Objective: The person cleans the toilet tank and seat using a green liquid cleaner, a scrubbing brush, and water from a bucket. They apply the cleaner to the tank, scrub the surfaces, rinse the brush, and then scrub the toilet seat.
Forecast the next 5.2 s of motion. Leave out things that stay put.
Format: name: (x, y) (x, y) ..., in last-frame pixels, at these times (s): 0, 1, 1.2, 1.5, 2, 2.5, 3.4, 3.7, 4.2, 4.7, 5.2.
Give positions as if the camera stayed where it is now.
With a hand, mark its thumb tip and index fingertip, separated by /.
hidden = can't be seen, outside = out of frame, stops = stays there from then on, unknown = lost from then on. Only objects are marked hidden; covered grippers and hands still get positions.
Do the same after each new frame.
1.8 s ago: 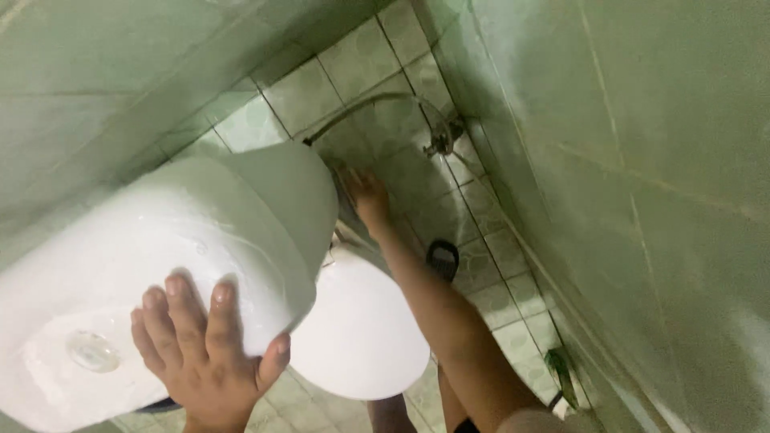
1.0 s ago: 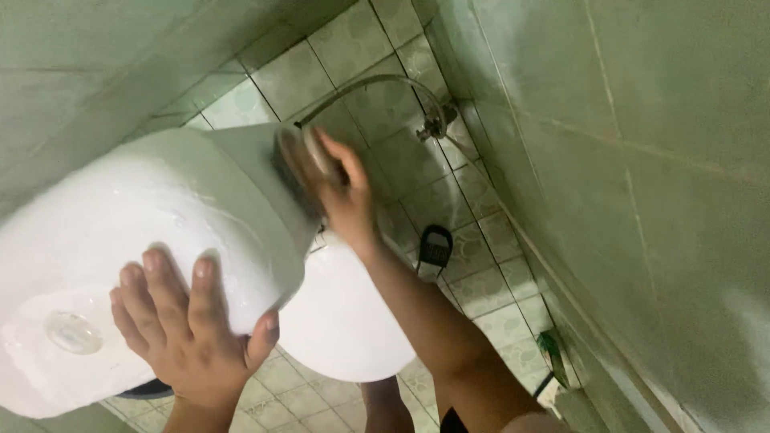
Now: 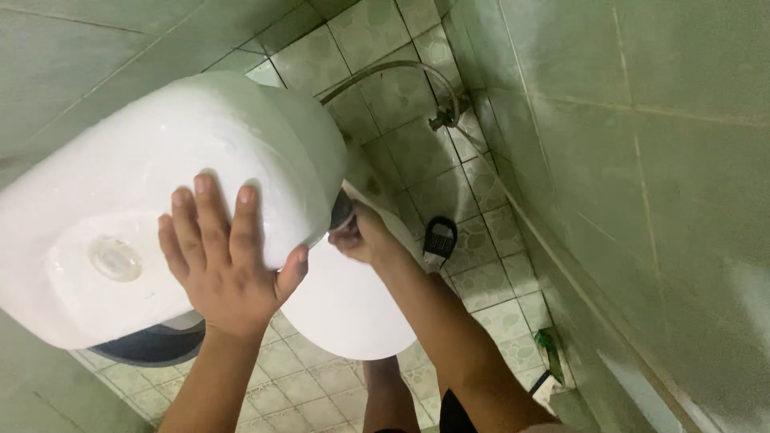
oval scrubbing brush: (342, 213) (334, 285) (374, 339) outside outside outside stops
left hand: (306, 243)/(242, 185) (213, 297)/(186, 266) (180, 399)/(159, 382) outside outside outside outside outside outside outside outside
right hand: (343, 205)/(340, 206) (332, 298)/(345, 270) (373, 343)/(390, 324) outside outside outside outside outside outside outside outside

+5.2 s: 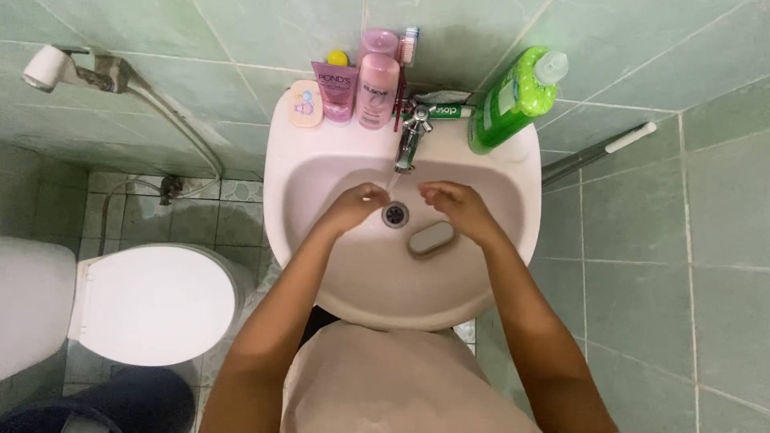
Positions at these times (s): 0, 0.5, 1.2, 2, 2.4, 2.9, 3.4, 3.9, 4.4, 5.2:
oval scrubbing brush: (432, 238) (432, 238) (432, 238) (432, 238) (432, 238) (432, 238) (432, 238) (432, 238) (432, 238) (403, 211)
green liquid cleaner bottle: (515, 101) (515, 101) (517, 94) (395, 164) (229, 307) (218, 291) (315, 222) (552, 91) (546, 89) (546, 89)
left hand: (383, 202)/(380, 202) (385, 228)/(377, 214) (392, 246)/(382, 221) (183, 380)/(180, 364) outside outside (155, 403)/(153, 384) (252, 353)/(251, 336) (255, 354)/(252, 340) (231, 394)/(227, 377)
right hand: (433, 196)/(422, 190) (422, 123)/(429, 108) (489, 147)/(528, 133) (365, 214)/(347, 167) (173, 361)/(191, 324) (153, 352)/(165, 314) (250, 301)/(263, 255) (521, 114)/(583, 108) (526, 131)/(576, 124) (394, 236)/(402, 198)

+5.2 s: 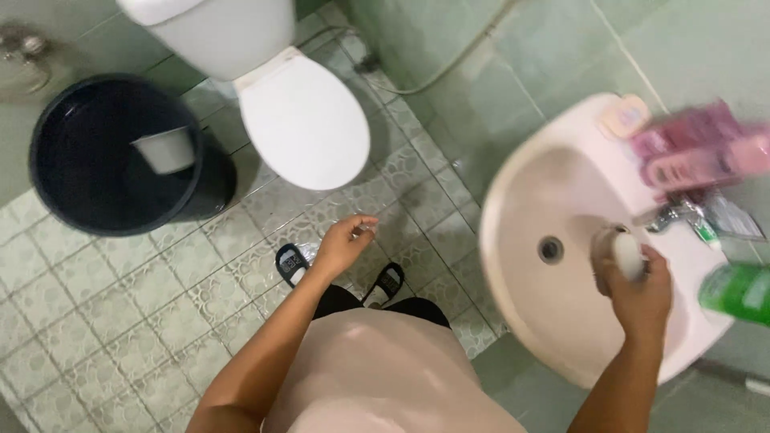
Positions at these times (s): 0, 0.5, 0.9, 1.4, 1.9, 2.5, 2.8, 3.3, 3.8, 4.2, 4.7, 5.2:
oval scrubbing brush: (617, 257) (367, 144) (311, 124) (320, 79) (248, 102) (313, 65) (277, 101) (301, 67) (319, 75) (330, 86) (348, 102) (302, 131)
left hand: (369, 237)/(376, 224) (241, 219)/(249, 207) (240, 173)/(243, 168) (273, 147)/(259, 118) (265, 134)/(259, 122) (258, 155)/(236, 132) (233, 143)/(222, 130) (226, 140)/(216, 124) (227, 129)/(220, 115) (235, 120)/(229, 103) (244, 120)/(240, 104) (224, 120)/(221, 104)
right hand: (597, 266)/(632, 249) (352, 134)/(377, 123) (293, 114)/(318, 107) (308, 86)/(318, 76) (258, 100)/(255, 84) (300, 75)/(304, 56) (273, 102)/(274, 93) (290, 79)/(297, 65) (309, 81)/(315, 63) (318, 94)/(326, 85) (334, 105)/(344, 89) (300, 126)/(298, 119)

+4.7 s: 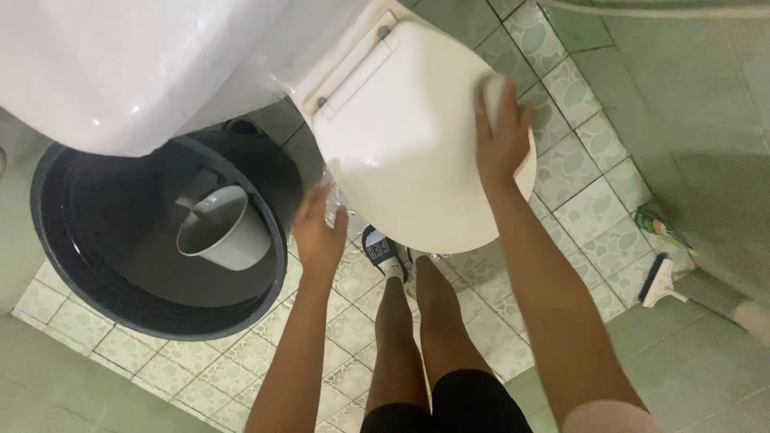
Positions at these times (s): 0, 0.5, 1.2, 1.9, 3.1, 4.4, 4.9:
oval scrubbing brush: (493, 102) (430, 189) (496, 187) (463, 208) (452, 204) (461, 199) (461, 199)
left hand: (342, 212)/(330, 187) (313, 223)/(301, 200) (343, 206)/(331, 179) (394, 224)/(366, 174) (388, 214)/(360, 172) (395, 224)/(371, 181) (393, 225)/(370, 182)
right hand: (471, 119)/(498, 91) (434, 196)/(426, 180) (473, 199)/(503, 182) (458, 224)/(474, 198) (445, 224)/(453, 205) unknown

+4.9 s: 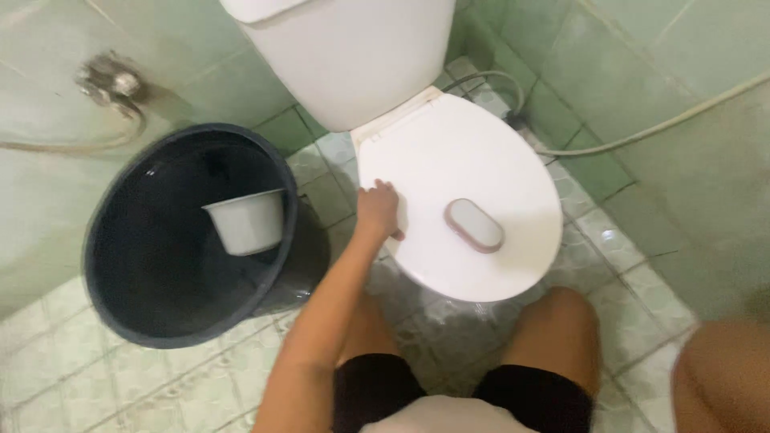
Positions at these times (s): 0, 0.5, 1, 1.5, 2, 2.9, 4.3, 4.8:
oval scrubbing brush: (474, 225) (474, 225) (451, 220) (385, 165) (374, 143) (430, 197) (527, 198) (533, 206)
left hand: (398, 241)/(386, 189) (392, 239)/(382, 187) (393, 238)/(380, 186) (396, 245)/(383, 189) (392, 247)/(378, 190) (409, 254)/(388, 209) (418, 256)/(395, 215) (419, 256)/(396, 215)

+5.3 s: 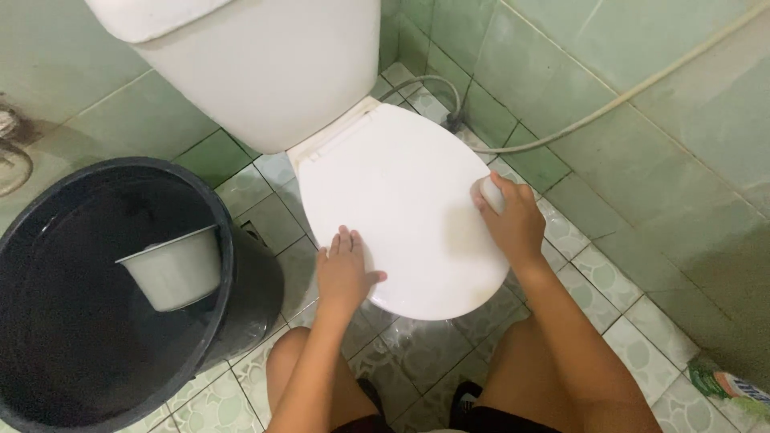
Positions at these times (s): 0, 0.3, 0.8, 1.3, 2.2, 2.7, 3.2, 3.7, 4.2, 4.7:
oval scrubbing brush: (491, 196) (486, 199) (488, 201) (488, 200) (425, 281) (426, 280) (426, 280) (426, 279) (425, 279) (432, 268)
right hand: (476, 202)/(492, 178) (473, 206)/(489, 183) (472, 207)/(488, 181) (474, 206)/(489, 182) (420, 286)/(424, 261) (420, 287)/(424, 261) (419, 288)/(422, 262) (419, 287)/(422, 261) (420, 288)/(423, 262) (428, 271)/(432, 245)

